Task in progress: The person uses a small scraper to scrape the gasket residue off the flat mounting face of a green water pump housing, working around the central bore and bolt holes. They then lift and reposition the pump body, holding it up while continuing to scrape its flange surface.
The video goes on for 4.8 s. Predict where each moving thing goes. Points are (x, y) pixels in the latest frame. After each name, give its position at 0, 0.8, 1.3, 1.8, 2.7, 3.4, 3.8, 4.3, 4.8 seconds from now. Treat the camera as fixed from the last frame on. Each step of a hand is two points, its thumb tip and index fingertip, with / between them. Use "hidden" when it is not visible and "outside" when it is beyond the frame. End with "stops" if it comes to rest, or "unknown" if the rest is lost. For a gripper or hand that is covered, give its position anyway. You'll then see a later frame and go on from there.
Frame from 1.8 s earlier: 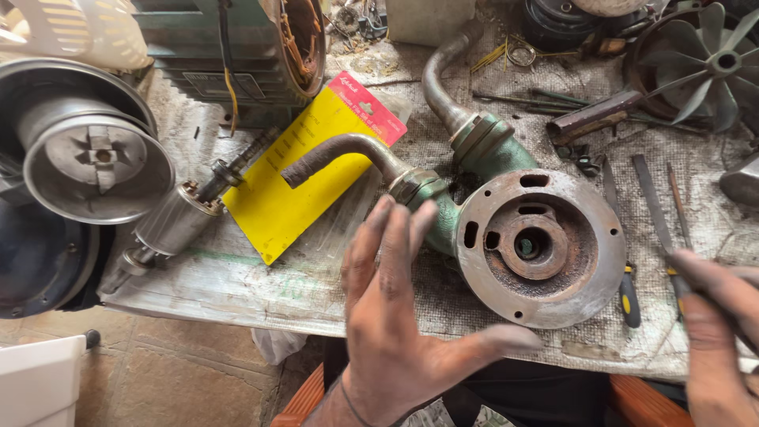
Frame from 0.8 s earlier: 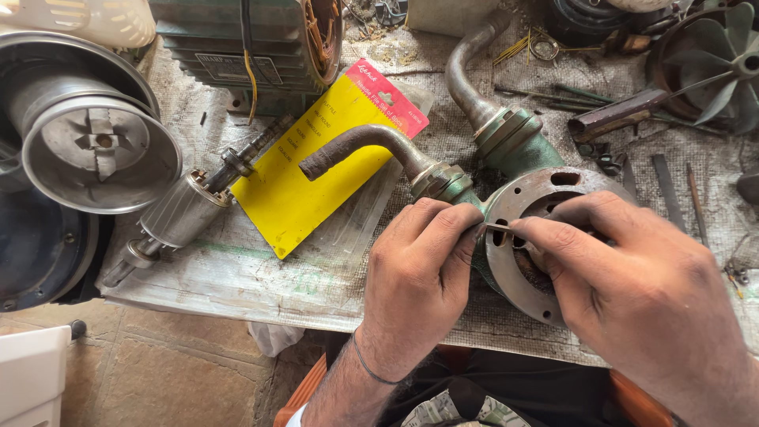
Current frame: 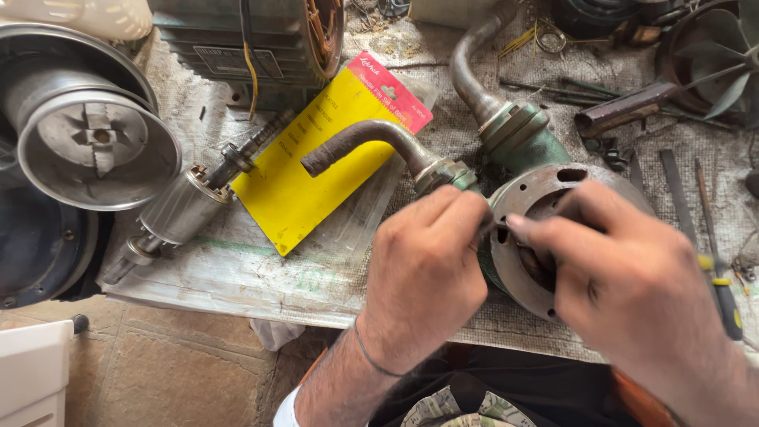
left hand: (462, 236)/(475, 228) (466, 233)/(466, 229) (465, 228)/(464, 224) (470, 229)/(463, 229) (460, 225)/(458, 221) (468, 228)/(477, 213) (464, 237)/(484, 216) (456, 232)/(484, 211) (458, 237)/(487, 208)
right hand: (568, 253)/(518, 221) (570, 256)/(521, 227) (560, 256)/(513, 226) (555, 256)/(509, 227) (549, 251)/(506, 223) (562, 255)/(509, 221) stops

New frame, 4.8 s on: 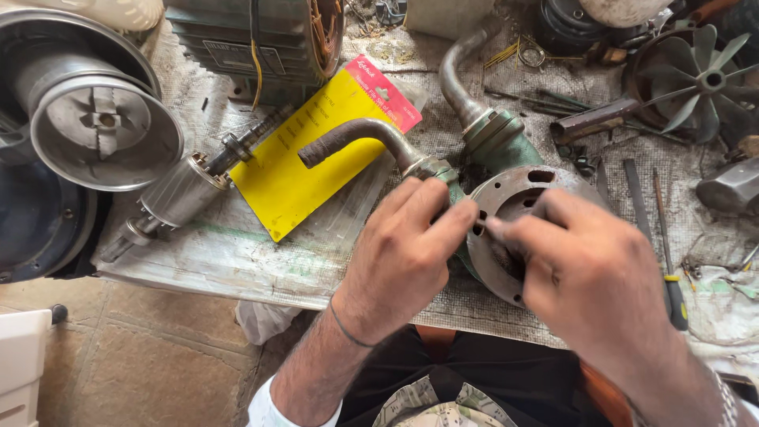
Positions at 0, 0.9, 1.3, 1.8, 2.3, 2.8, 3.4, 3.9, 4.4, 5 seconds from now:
small metal needle file (scraper): (483, 223) (481, 211) (482, 209) (482, 199) (479, 216) (481, 221) (490, 199) (486, 204) (492, 194) (497, 203)
left hand: (441, 231)/(467, 204) (445, 227)/(464, 197) (442, 222)/(465, 199) (442, 213)/(468, 187) (436, 218)/(459, 203) (442, 211)/(464, 200) (448, 199)/(462, 197) (453, 192)/(465, 190) (464, 188)/(470, 187) (469, 184)/(476, 190)
right hand: (535, 251)/(497, 225) (524, 239)/(499, 223) (526, 231)/(505, 219) (524, 224)/(504, 212) (526, 242)/(498, 217) (511, 234)/(490, 213) (525, 236)/(507, 203) (524, 228)/(498, 199) stops

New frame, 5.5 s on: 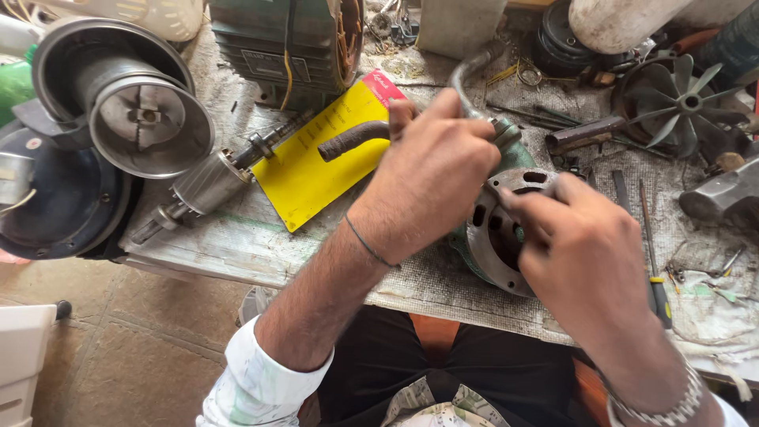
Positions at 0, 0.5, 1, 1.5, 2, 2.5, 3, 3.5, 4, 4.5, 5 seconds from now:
small metal needle file (scraper): (497, 193) (512, 180) (524, 184) (526, 205) (573, 251) (612, 290) (627, 279) (643, 266) (661, 253) (519, 247) (510, 243)
left hand: (463, 170)/(475, 174) (464, 222)/(476, 180) (502, 279)/(446, 171) (508, 305)/(449, 172) (509, 321)/(449, 185) (506, 325)/(449, 192) (513, 334)/(449, 201) (507, 316)/(483, 235) (515, 323)/(487, 238) (513, 318)/(478, 239) (518, 320)/(482, 242)
right hand: (531, 230)/(506, 198) (551, 223)/(527, 192) (556, 221)/(536, 199) (565, 235)/(538, 203) (664, 306)/(672, 286) (646, 296)/(652, 277) (657, 293)/(661, 277) (677, 294)/(679, 278) (652, 283)/(657, 273) (572, 288)/(539, 249) (555, 278)/(517, 235)

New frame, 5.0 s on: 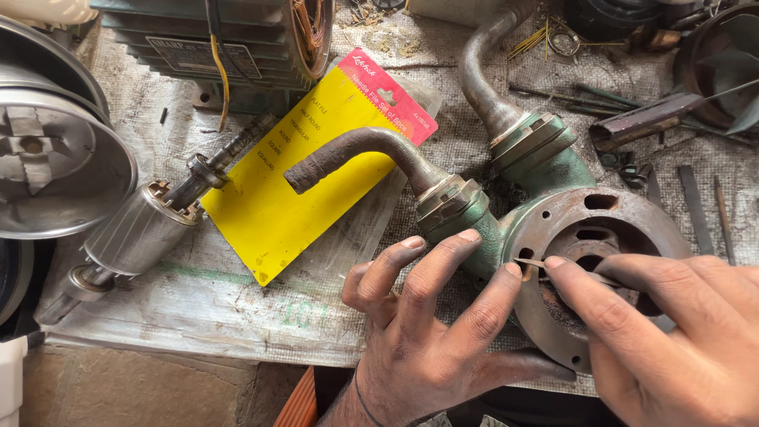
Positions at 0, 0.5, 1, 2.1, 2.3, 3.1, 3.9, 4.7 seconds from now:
small metal needle file (scraper): (543, 264) (572, 261) (536, 253) (533, 250) (548, 246) outside (535, 305) (518, 265)
left hand: (563, 368)/(514, 277) (557, 357)/(514, 270) (542, 359)/(497, 271) (545, 351)/(501, 264) (541, 354)/(498, 264) (547, 374)/(495, 288) (484, 314)/(496, 302) (477, 263)/(468, 260)
right hand: (603, 307)/(555, 259) (584, 302)/(528, 248) (575, 272)/(558, 246) (566, 274)/(549, 248) (588, 261)/(578, 239) outside (580, 327)/(573, 297) (588, 279)/(540, 255)

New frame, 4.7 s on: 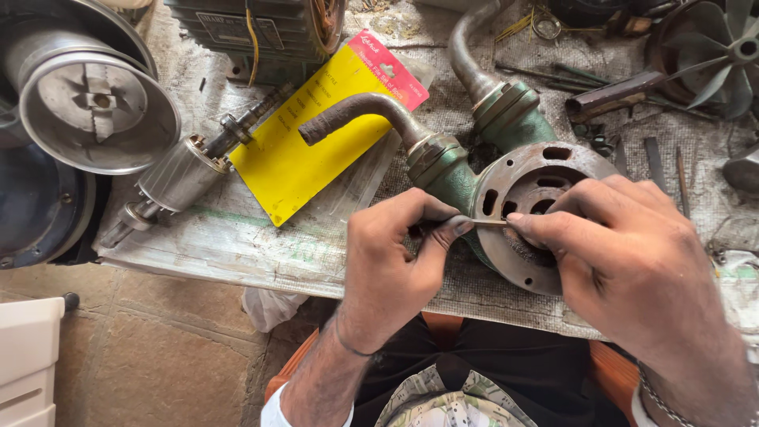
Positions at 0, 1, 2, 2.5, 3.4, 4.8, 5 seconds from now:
small metal needle file (scraper): (498, 222) (485, 234) (486, 196) (496, 202) (532, 233) (489, 239) (490, 214)
left hand: (462, 218)/(453, 214) (448, 226)/(435, 228) (449, 202)/(440, 205) (457, 194)/(442, 194) (557, 345)/(526, 271) (447, 271)/(456, 257) (451, 250)/(458, 243)
right hand: (562, 238)/(519, 215) (549, 246)/(515, 225) (548, 222)/(508, 201) (560, 217)/(524, 202) (539, 276)/(570, 189) (535, 241)/(512, 220) (526, 228)/(508, 205)

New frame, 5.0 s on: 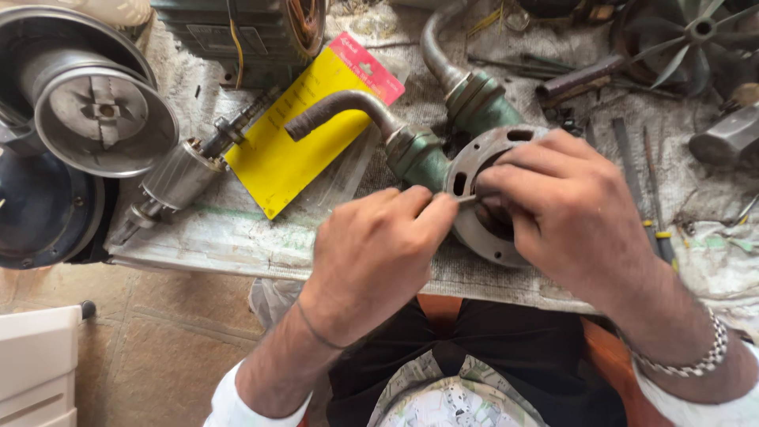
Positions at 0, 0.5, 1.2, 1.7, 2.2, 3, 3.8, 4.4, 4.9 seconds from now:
small metal needle file (scraper): (470, 198) (466, 207) (468, 188) (469, 186) (467, 174) (476, 236) (479, 231) (475, 229) (467, 201)
left hand: (434, 234)/(439, 226) (426, 226)/(431, 229) (414, 207)/(421, 205) (422, 205)/(427, 205) (427, 198)/(432, 198) (446, 258)/(445, 237) (455, 260)/(458, 242) (448, 222)/(449, 219) (431, 229)/(444, 200)
right hand: (506, 211)/(487, 189) (507, 211)/(483, 185) (503, 194)/(493, 179) (502, 197)/(494, 179) (504, 191)/(493, 172) (520, 231)/(488, 205) (527, 224)/(494, 202) (514, 205)/(486, 184) (513, 207)/(498, 189)

